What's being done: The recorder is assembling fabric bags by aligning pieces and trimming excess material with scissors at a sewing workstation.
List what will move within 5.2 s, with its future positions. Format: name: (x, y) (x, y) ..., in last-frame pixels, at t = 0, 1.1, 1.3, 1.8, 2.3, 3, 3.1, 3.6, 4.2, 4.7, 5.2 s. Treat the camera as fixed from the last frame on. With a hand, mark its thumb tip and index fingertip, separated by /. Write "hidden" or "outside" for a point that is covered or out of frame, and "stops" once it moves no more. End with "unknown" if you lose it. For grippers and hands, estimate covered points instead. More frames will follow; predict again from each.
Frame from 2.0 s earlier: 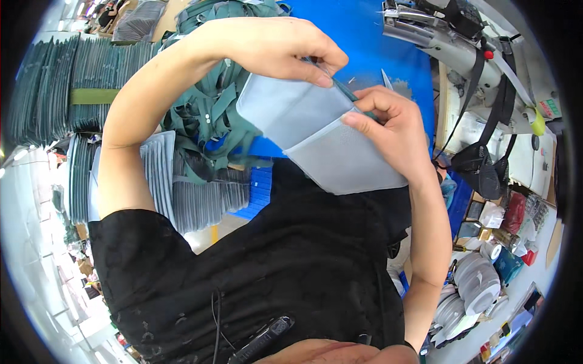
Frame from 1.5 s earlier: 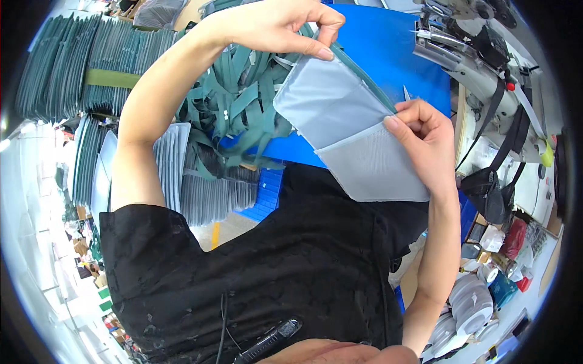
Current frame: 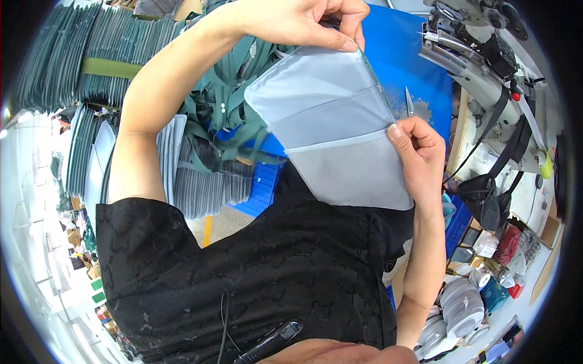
gray and green fabric panel with mesh pocket: (335, 136) (358, 68) (361, 66) (377, 61) (375, 30) (410, 17) (415, 21) (345, 18) (386, 60) (374, 12) (414, 20)
green zipper strip: (375, 80) hidden hidden hidden (404, 118) (410, 81) (411, 78) (428, 48) (424, 75) (403, 111) (404, 91)
left hand: (353, 48)/(336, 43) (404, 3)/(417, 8) (407, 3)/(420, 6) (383, 62)/(409, 35) (343, 68)/(403, 71) (374, 19)/(393, 18) (389, 21)/(403, 16) (413, 67)/(425, 48) (358, 114)/(400, 87) (355, 53)/(414, 67) (384, 14)/(417, 19)
right hand: (387, 128)/(390, 135) (423, 60)/(416, 58) (426, 59)/(419, 56) (435, 62)/(425, 59) (417, 86)/(414, 73) (420, 57)/(413, 49) (421, 56)/(414, 49) (421, 56)/(417, 48) (420, 79)/(419, 64) (422, 88)/(420, 67) (425, 59)/(418, 48)

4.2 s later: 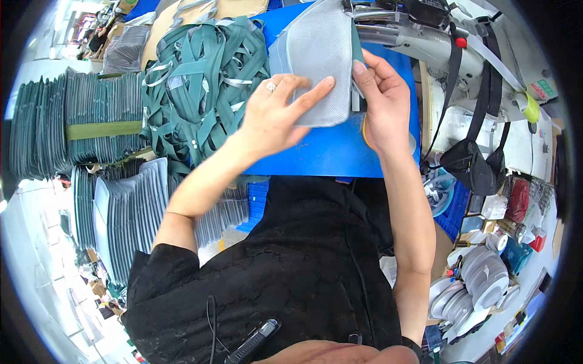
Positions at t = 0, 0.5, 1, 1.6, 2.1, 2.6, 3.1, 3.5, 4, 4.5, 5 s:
gray and green fabric panel with mesh pocket: (314, 59) (282, 18) (324, 8) (320, 15) (328, 8) (250, 33) (319, 83) (300, 85) (298, 32) (327, 8) (327, 7)
green zipper strip: (358, 59) (347, 104) (343, 83) (345, 102) (347, 80) (350, 89) (358, 57) (370, 108) (341, 121) (342, 72) (345, 81)
left hand: (307, 120)/(333, 82) (270, 69)/(332, 59) (282, 20)/(320, 8) (272, 14)/(305, 7) (296, 25)/(287, 10) (321, 54)/(325, 36) (340, 160)/(334, 91) (281, 158)/(334, 147) (271, 87)/(333, 76) (286, 13)/(315, 2) (303, 56)/(312, 45)
right hand: (354, 65)/(351, 50) (358, 74)/(354, 53) (354, 43)/(347, 34) (361, 43)/(352, 32) (354, 40)/(349, 32) (354, 40)/(350, 30) (350, 69)/(347, 51) (361, 126)/(359, 101) (354, 81)/(352, 60) (350, 40)/(345, 33) (350, 38)/(345, 33)

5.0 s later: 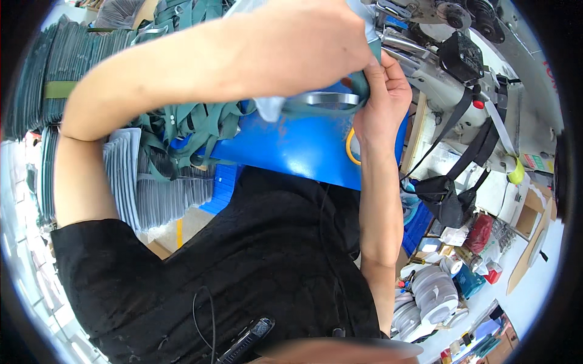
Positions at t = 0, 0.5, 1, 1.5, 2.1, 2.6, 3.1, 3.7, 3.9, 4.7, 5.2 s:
gray and green fabric panel with mesh pocket: (360, 18) (359, 34) (336, 69) (320, 44) (344, 37) (332, 28) (282, 77) (292, 94) (299, 99) (338, 127) (304, 122)
green zipper strip: (351, 96) (365, 94) (368, 95) (350, 117) (361, 59) (366, 50) (359, 61) (374, 49) (377, 48) hidden hidden
left hand: (319, 61)/(330, 51) (342, 93)/(369, 54) (322, 114)/(352, 96) (329, 104)/(371, 92) (340, 52)/(367, 19) (328, 41)/(369, 35) (330, 41)/(346, 33) (346, 44)/(372, 34) (346, 53)/(367, 35) (374, 76)/(377, 53) (351, 83)/(381, 69)
right hand: (371, 56)/(366, 47) (364, 95)/(369, 77) (361, 113)/(367, 92) (360, 99)/(360, 85) (368, 47)/(366, 42) (359, 47)/(367, 47) (362, 60)/(366, 51) (369, 52)/(370, 50) (370, 53)/(370, 51) (385, 73)/(376, 61) (370, 90)/(364, 69)

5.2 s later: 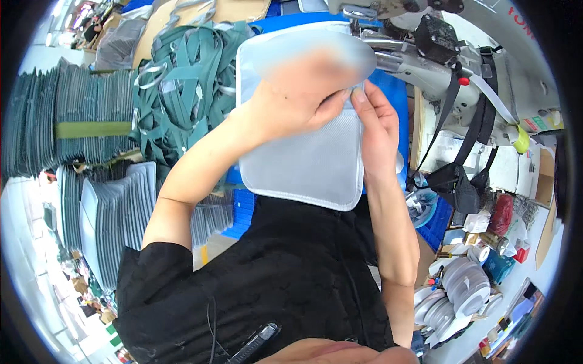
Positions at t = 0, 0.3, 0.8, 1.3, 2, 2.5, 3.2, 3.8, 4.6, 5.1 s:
gray and green fabric panel with mesh pocket: (302, 136) (307, 128) (312, 105) (300, 90) (287, 89) (287, 54) (292, 39) (249, 66) (241, 70) (301, 167)
scissors with yellow and red handles: (355, 142) (355, 142) (355, 142) (355, 142) (355, 142) (355, 142) (355, 142) (355, 142) (338, 109) (375, 147)
left hand: (339, 92)/(363, 72) (344, 85)/(363, 60) (315, 58)/(326, 33) (244, 76)/(237, 54) (241, 69)/(235, 40) (243, 24)/(236, 3) (244, 29)/(257, 23) (223, 100)/(220, 86) (208, 102)/(203, 86) (281, 207)/(302, 187)
right hand: (358, 94)/(349, 76) (360, 83)/(347, 66) (362, 61)/(348, 53) (430, 81)/(410, 72) (355, 102)/(342, 89) (363, 61)/(348, 53) unknown

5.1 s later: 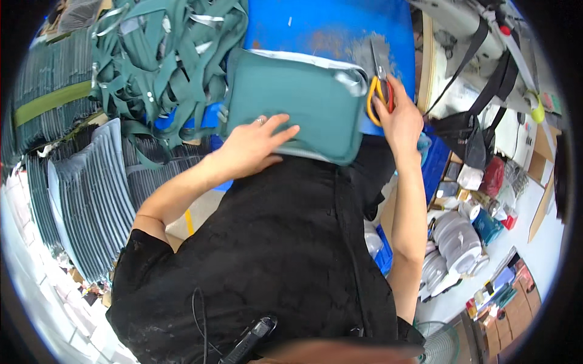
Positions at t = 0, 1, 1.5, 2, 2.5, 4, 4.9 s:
gray and green fabric panel with mesh pocket: (293, 105) (289, 124) (291, 124) (289, 123) (290, 125) (288, 119) (277, 77)
green zipper strip: (305, 62) (291, 78) (291, 72) (306, 69) (308, 69) (282, 73) (267, 74)
plain gray-blue fabric panel: (56, 200) hidden hidden hidden hidden hidden (57, 215)
scissors with yellow and red handles: (380, 86) (367, 53) stops
left hand: (270, 152)/(296, 128) (320, 82)/(328, 78) (326, 106)/(339, 89) (331, 108)/(337, 95) (329, 107)/(339, 95) (271, 107)/(273, 92) (64, 192)/(57, 191)
right hand: (378, 100)/(392, 78) (360, 90)/(361, 93) (355, 79)/(351, 70) (363, 97)/(357, 88) (352, 73)/(357, 53) (347, 107)/(337, 89) (314, 104)/(310, 91)

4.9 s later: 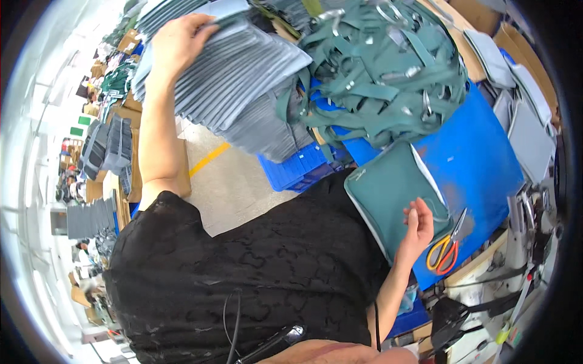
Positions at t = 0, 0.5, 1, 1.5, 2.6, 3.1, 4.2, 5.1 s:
gray and green fabric panel with mesh pocket: (396, 198) (396, 198) (396, 198) (427, 169) (464, 198) (469, 201) hidden (444, 194)
plain gray-blue fabric panel: (187, 27) (355, 226) (370, 220) (396, 197) (438, 204) (440, 200) (471, 161) (483, 157)
left hand: (215, 27)/(210, 18) (373, 213)/(390, 202) (401, 155)/(393, 159) (407, 141)/(404, 137) (440, 171)/(447, 162) (462, 158)/(464, 155) (524, 153)/(525, 155) (537, 145)/(540, 146)
right hand: (414, 210)/(417, 200) (415, 208)/(415, 195) (421, 207)/(415, 218) (432, 191)/(434, 191) (462, 239)/(472, 249) (464, 236)/(472, 247) (504, 199)/(497, 194) (514, 195)/(509, 187)

